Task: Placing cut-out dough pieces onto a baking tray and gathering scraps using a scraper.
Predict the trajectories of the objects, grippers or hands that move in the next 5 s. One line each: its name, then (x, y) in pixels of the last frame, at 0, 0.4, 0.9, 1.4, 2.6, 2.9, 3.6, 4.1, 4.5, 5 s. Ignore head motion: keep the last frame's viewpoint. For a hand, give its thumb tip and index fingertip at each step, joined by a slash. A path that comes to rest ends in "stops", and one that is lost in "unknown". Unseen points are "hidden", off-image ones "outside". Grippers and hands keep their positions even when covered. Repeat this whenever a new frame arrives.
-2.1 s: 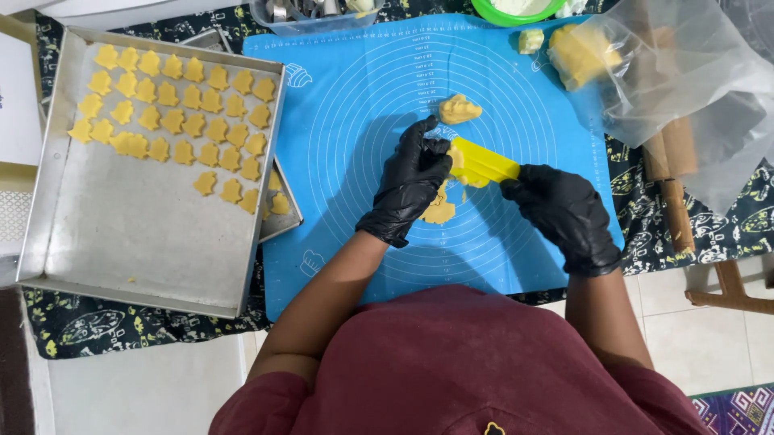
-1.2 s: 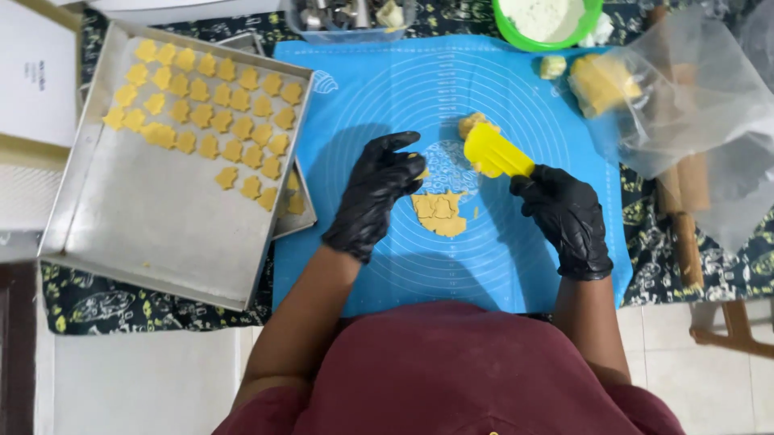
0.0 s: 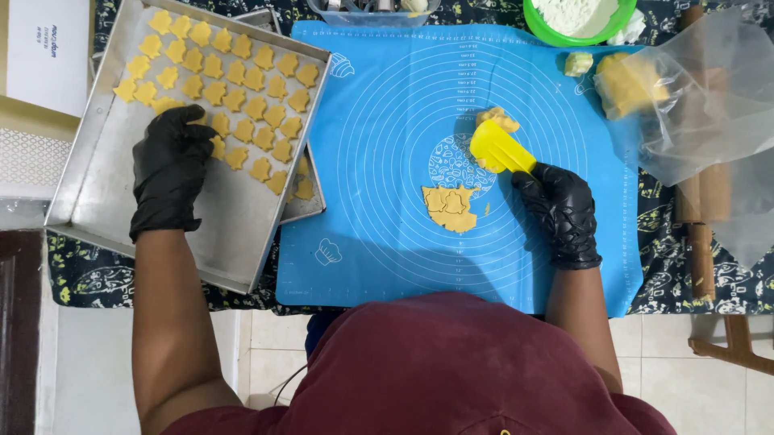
yellow plastic spatula: (522, 163) (522, 162) (524, 163) (524, 162) (514, 200) (518, 204) (573, 141) (516, 158) (557, 142) (536, 159)
left hand: (205, 145)/(199, 113) (234, 171)/(224, 123) (237, 173)/(232, 122) (221, 158)/(188, 116) (424, 196)/(425, 155) (432, 201)/(430, 160) (430, 185)/(434, 158) (419, 180)/(422, 150) (420, 183)/(424, 156) (522, 183)/(534, 131)
right hand: (519, 178)/(530, 167) (518, 178)/(532, 168) (518, 179)/(533, 167) (519, 178)/(530, 168) (515, 219)/(533, 196) (509, 213)/(523, 199) (567, 162)/(566, 154) (522, 175)/(523, 169) (542, 159)/(540, 156) (532, 178)/(532, 169)

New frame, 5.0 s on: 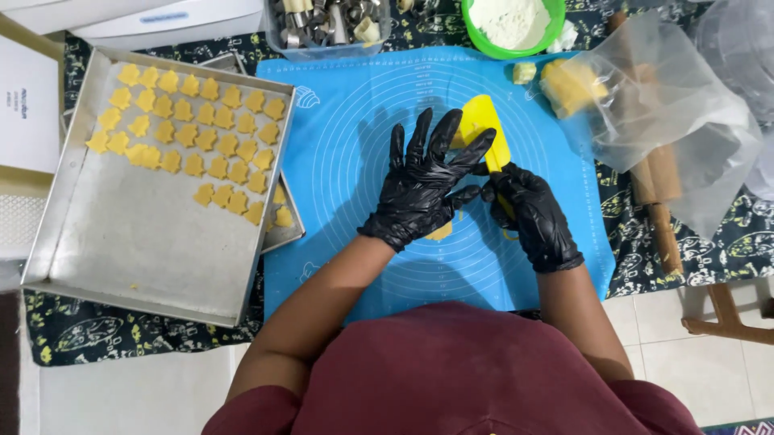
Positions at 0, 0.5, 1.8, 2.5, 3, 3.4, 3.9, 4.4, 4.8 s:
yellow plastic spatula: (497, 161) (500, 156) (522, 147) (547, 144) (509, 150) stops
ball of dough scraps: (457, 139) (457, 139) (457, 139) (463, 132) (433, 127) (420, 125) (402, 121) (399, 129) (457, 134)
left hand: (484, 183)/(486, 134) (476, 170)/(485, 130) (481, 158)/(486, 110) (466, 139)/(469, 98) (329, 124)/(399, 110) (324, 126)/(390, 106) (352, 125)/(405, 117) (363, 126)/(384, 106) (333, 125)/(369, 101)
right hand: (496, 179)/(496, 170) (497, 176)/(489, 180) (509, 176)/(506, 183) (534, 176)/(544, 157) (422, 145)/(427, 109) (417, 102)/(414, 102) (416, 100)/(414, 83) (397, 122)/(383, 94) (463, 152)/(468, 111)

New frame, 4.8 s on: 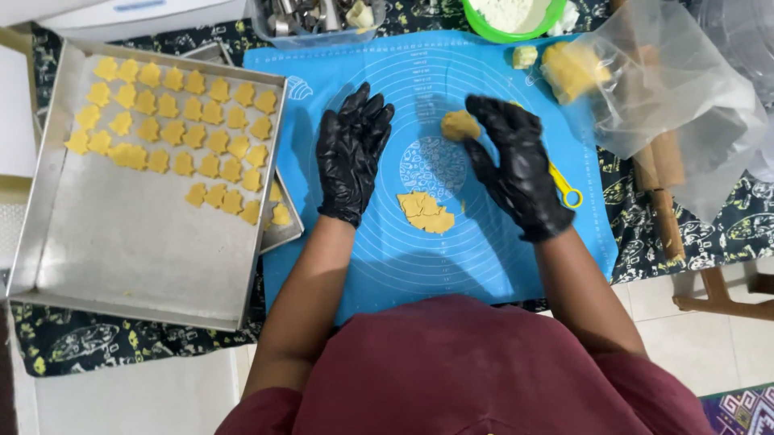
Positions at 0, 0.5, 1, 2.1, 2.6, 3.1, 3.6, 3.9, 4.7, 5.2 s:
yellow plastic spatula: (554, 174) (537, 164) (461, 184) (464, 197) (467, 189) (465, 193) (463, 190) (468, 183) (471, 194) (476, 189)
cut-out dough piece: (410, 204) (410, 204) (410, 204) (409, 192) (407, 159) (402, 154) (399, 149) (395, 152) (415, 168) (420, 176)
cut-out dough piece: (427, 205) (427, 205) (427, 205) (428, 191) (424, 165) (422, 163) (422, 166) (430, 160) (436, 162) (443, 161)
left hand: (329, 119)/(365, 92) (390, 162)/(374, 125) (400, 171)/(340, 146) (389, 176)/(364, 153) (394, 176)/(382, 143) (401, 170)/(368, 139) (371, 150)/(359, 132) (378, 148)/(345, 123) (407, 171)/(354, 115) (416, 187)/(355, 117)
right hand: (466, 144)/(470, 101) (545, 170)/(554, 161) (466, 179)/(469, 157) (481, 188)/(468, 160) (475, 186)/(476, 168) (472, 183)/(478, 168) (477, 190)/(482, 168) (483, 197)/(484, 165) (478, 188)/(478, 187) (483, 181)/(486, 151)

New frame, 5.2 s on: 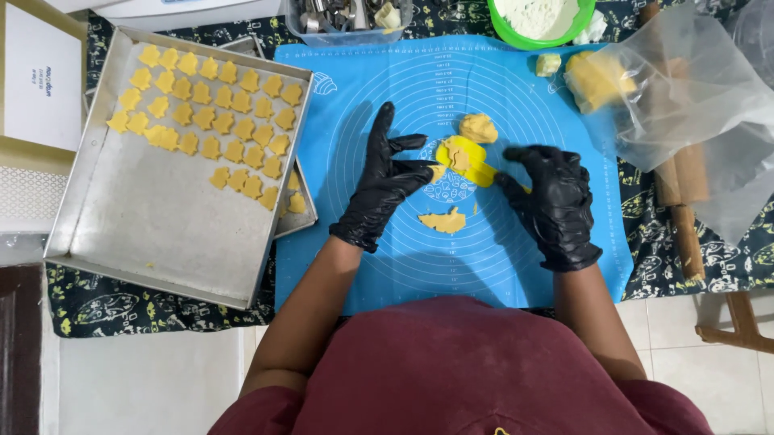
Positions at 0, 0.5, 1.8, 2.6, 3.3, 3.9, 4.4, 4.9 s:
cut-out dough piece: (435, 173) (451, 180) (445, 182) (296, 161) (195, 167) stops
left hand: (431, 182)/(376, 110) (447, 186)/(395, 105) (448, 188)/(400, 98) (307, 170)/(183, 128) (183, 164)/(103, 168) (173, 161)/(83, 122) (387, 164)/(364, 112) (452, 175)/(447, 143)
right hand: (498, 180)/(503, 151) (470, 176)/(468, 163) (450, 182)/(448, 157) (484, 138)/(482, 118) (511, 113)/(503, 97) (488, 163)/(484, 147) (457, 170)/(464, 145) (456, 176)/(461, 149)

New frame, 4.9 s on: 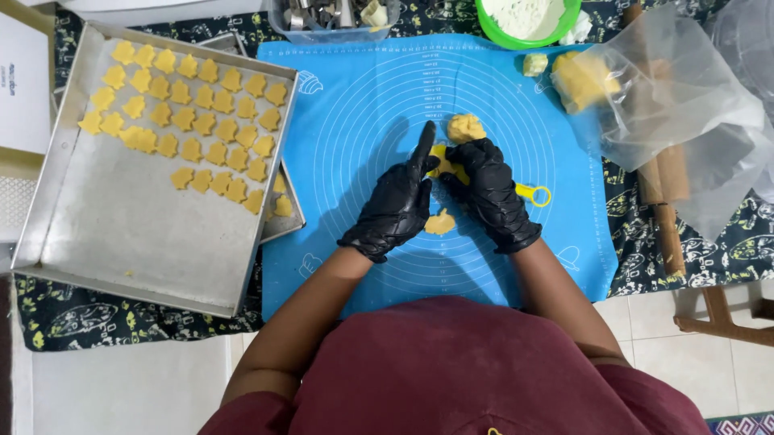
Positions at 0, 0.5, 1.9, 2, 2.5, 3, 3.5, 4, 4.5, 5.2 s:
yellow plastic spatula: (464, 174) (464, 174) (464, 174) (464, 174) (464, 174) (464, 174) (476, 197) (474, 199) (497, 189) (534, 184)
left hand: (441, 178)/(436, 146) (433, 181)/(439, 144) (160, 172)/(115, 137) (154, 166)/(115, 133) (136, 152)/(91, 107) (422, 205)/(416, 175) (456, 202)/(432, 141) (452, 184)/(451, 148) (451, 147)/(449, 120) (411, 117)/(408, 77)
right hand: (444, 178)/(450, 150) (441, 183)/(447, 155) (522, 148)/(526, 149) (524, 149)/(527, 148) (529, 148)/(533, 147) (486, 193)/(495, 160) (481, 215)/(489, 188) (474, 214)/(487, 186) (499, 202)/(515, 175) (475, 130)/(478, 93)

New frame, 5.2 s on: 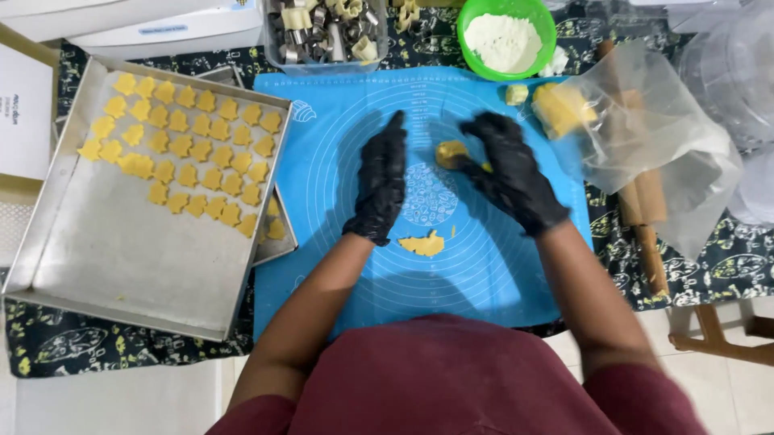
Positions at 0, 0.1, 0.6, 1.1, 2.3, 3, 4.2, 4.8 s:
ball of dough scraps: (451, 153) (446, 146) (474, 128) (436, 236) (397, 221) hidden (489, 196) (492, 211)
left hand: (399, 149)/(396, 111) (362, 152)/(372, 123) (369, 152)/(368, 128) (358, 144)/(368, 128) (353, 149)/(360, 128) (347, 144)/(365, 126) (342, 137)/(377, 134) (340, 141)/(379, 128)
right hand: (461, 160)/(462, 126) (433, 159)/(430, 120) (469, 135)/(464, 133) (432, 243)/(429, 210) (396, 234)/(388, 207) (387, 233)/(380, 202) (501, 184)/(485, 172) (510, 179)/(491, 178)

